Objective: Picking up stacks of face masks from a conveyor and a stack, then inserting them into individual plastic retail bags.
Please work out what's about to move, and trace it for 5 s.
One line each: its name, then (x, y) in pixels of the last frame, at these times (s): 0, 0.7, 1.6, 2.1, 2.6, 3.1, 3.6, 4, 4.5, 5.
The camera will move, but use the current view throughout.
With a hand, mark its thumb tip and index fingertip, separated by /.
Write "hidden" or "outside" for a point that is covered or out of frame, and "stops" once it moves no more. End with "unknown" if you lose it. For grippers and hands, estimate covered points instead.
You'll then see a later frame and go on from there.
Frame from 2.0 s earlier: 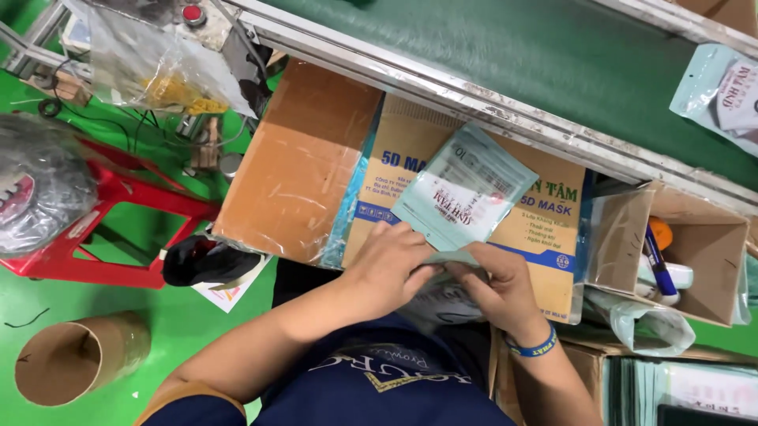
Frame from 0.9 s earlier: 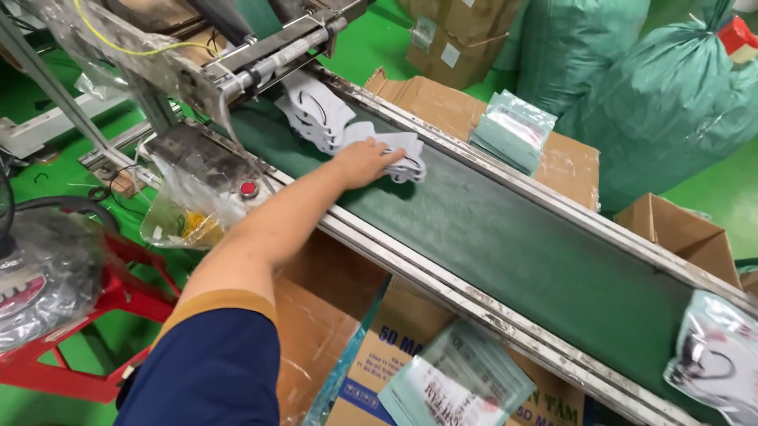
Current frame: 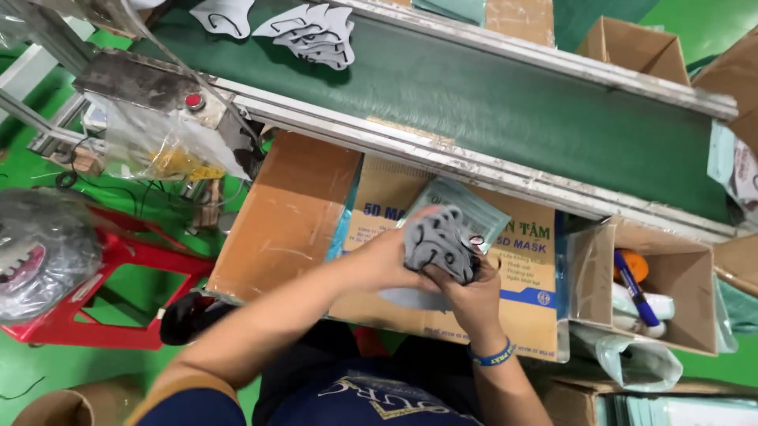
stack of grey face masks: (438, 246) (392, 300) (405, 339) (407, 319) (418, 261) (418, 350) (393, 349) (674, 140) (684, 146) (684, 146)
teal plastic retail bag: (459, 219) (459, 219) (454, 236) (434, 252) (443, 260) (419, 335) (402, 329) (673, 138) (682, 146) (682, 146)
stack of grey face masks: (310, 34) (310, 34) (310, 34) (310, 34) (310, 34) (310, 34) (310, 34) (310, 34) (331, 40) (436, 214)
left hand: (431, 292)/(445, 210) (384, 311)/(387, 271) (401, 327)/(421, 295) (401, 314)/(423, 299) (408, 265)/(423, 259) (407, 313)/(407, 300) (419, 299)/(411, 296) (364, 114)/(351, 63) (351, 50)/(350, 50) (411, 222)/(399, 151)
right hand: (434, 269)/(446, 246) (403, 318)/(413, 288) (441, 287)/(443, 280) (451, 257)/(440, 249) (413, 276)/(418, 243) (433, 309)/(430, 301) (440, 313)/(442, 280) (645, 233)/(645, 231) (524, 224)/(522, 212) (438, 244)/(444, 224)

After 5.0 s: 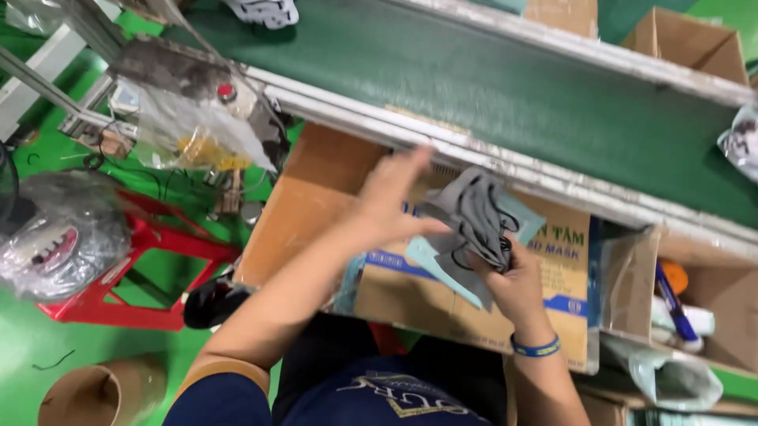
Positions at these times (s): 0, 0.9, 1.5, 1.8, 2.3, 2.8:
stack of grey face masks: (474, 225) (466, 296) (437, 326) (439, 338) (439, 333) (447, 313)
teal plastic retail bag: (456, 254) (456, 254) (456, 254) (491, 239) (474, 229) (468, 255)
left hand: (443, 230)/(435, 158) (433, 318)/(429, 271) (432, 323)/(456, 274) (438, 334)/(441, 302) (444, 331)/(450, 305) (428, 310)/(444, 292)
right hand: (469, 253)/(476, 232) (439, 311)/(443, 285) (462, 282)/(466, 284) (484, 268)/(484, 257) (472, 266)/(471, 248) (486, 248)/(473, 241)

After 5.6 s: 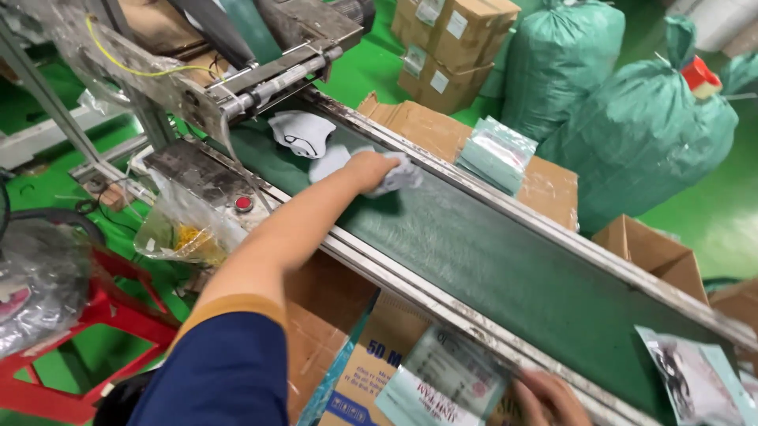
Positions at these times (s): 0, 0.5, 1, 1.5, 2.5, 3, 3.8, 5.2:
stack of grey face masks: (370, 172) (459, 367) outside outside outside outside (399, 394) outside
teal plastic retail bag: (441, 381) (441, 381) (441, 381) (441, 381) (441, 381) (442, 366) (456, 420) outside
left hand: (384, 178)/(397, 167) (438, 365)/(448, 294) outside/(394, 389) outside/(384, 390) outside/(408, 411) outside (377, 384)/(386, 367) outside/(411, 392)

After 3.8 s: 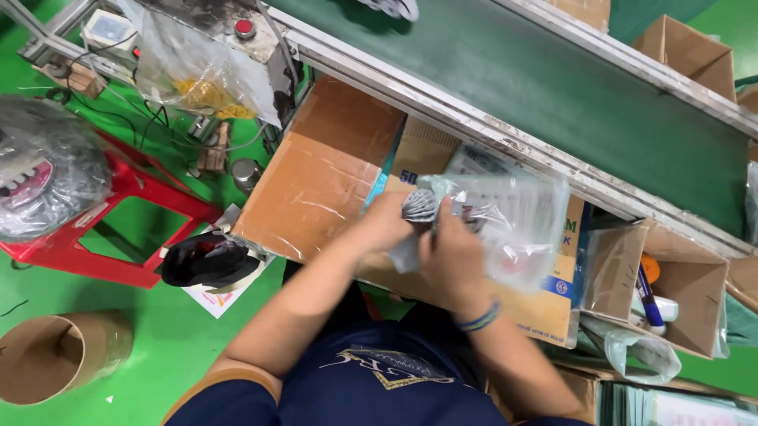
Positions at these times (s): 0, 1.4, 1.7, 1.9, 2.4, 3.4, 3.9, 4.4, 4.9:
stack of grey face masks: (438, 222) (492, 287) (658, 165) stops
teal plastic retail bag: (497, 227) (497, 270) (662, 165) stops
stack of grey face masks: (391, 7) (391, 7) outside outside (485, 94) (428, 251) (457, 259) (437, 277) (439, 258)
teal plastic retail bag: (480, 163) (480, 163) (480, 163) (480, 163) (480, 163) (480, 163) (480, 163) (483, 192) (479, 212)
left hand: (416, 219)/(422, 203) (445, 232)/(455, 204) (366, 30)/outside (361, 13)/outside (460, 117)/(460, 93) (413, 264)/(419, 214) (411, 280)/(424, 256) (441, 281)/(454, 238) (425, 261)/(434, 250)
right hand: (433, 232)/(444, 196) (551, 251)/(554, 244) unknown

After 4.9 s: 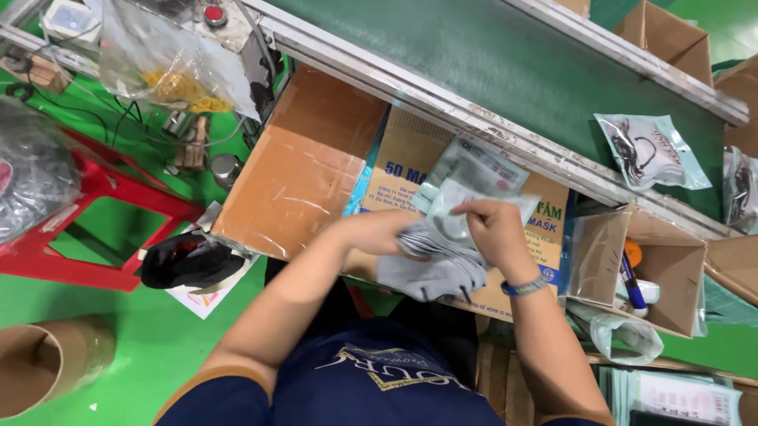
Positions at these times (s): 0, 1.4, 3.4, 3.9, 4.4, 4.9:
stack of grey face masks: (432, 260) (429, 333) (661, 137) stops
teal plastic retail bag: (471, 211) (431, 325) (670, 140) stops
stack of grey face masks: outside outside outside (457, 173) (410, 237) (414, 260)
left hand: (418, 258)/(427, 246) (409, 307)/(409, 300) outside (429, 187)/(435, 110) (396, 266)/(411, 209) (399, 264)/(409, 222)
right hand: (473, 213)/(459, 207) (452, 300)/(446, 294) (507, 228)/(510, 218) (452, 212)/(460, 189) (410, 261)/(422, 211) (415, 266)/(425, 232)

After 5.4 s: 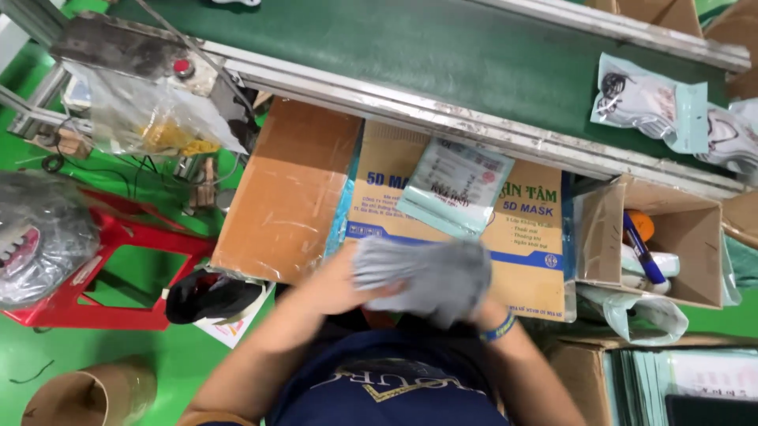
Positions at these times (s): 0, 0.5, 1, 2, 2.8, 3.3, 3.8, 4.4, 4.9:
stack of grey face masks: (423, 278) (439, 263) (440, 285) (405, 243) (492, 227) (463, 325) (416, 350) (621, 113) (669, 110)
teal plastic retail bag: (455, 187) (455, 187) (447, 183) (424, 211) (475, 230) (452, 314) (410, 346) (641, 109) (668, 109)
left hand: (397, 291)/(407, 256) (434, 268)/(443, 226) (436, 279)/(442, 259) (389, 243)/(392, 231) (465, 267)/(479, 252) (420, 312)/(420, 282) (396, 329)/(391, 321) (379, 256)/(380, 241) (335, 112)/(325, 49)
right hand: (426, 271)/(417, 249) (453, 224)/(456, 221) (445, 208)/(438, 199) (428, 240)/(423, 217) unknown

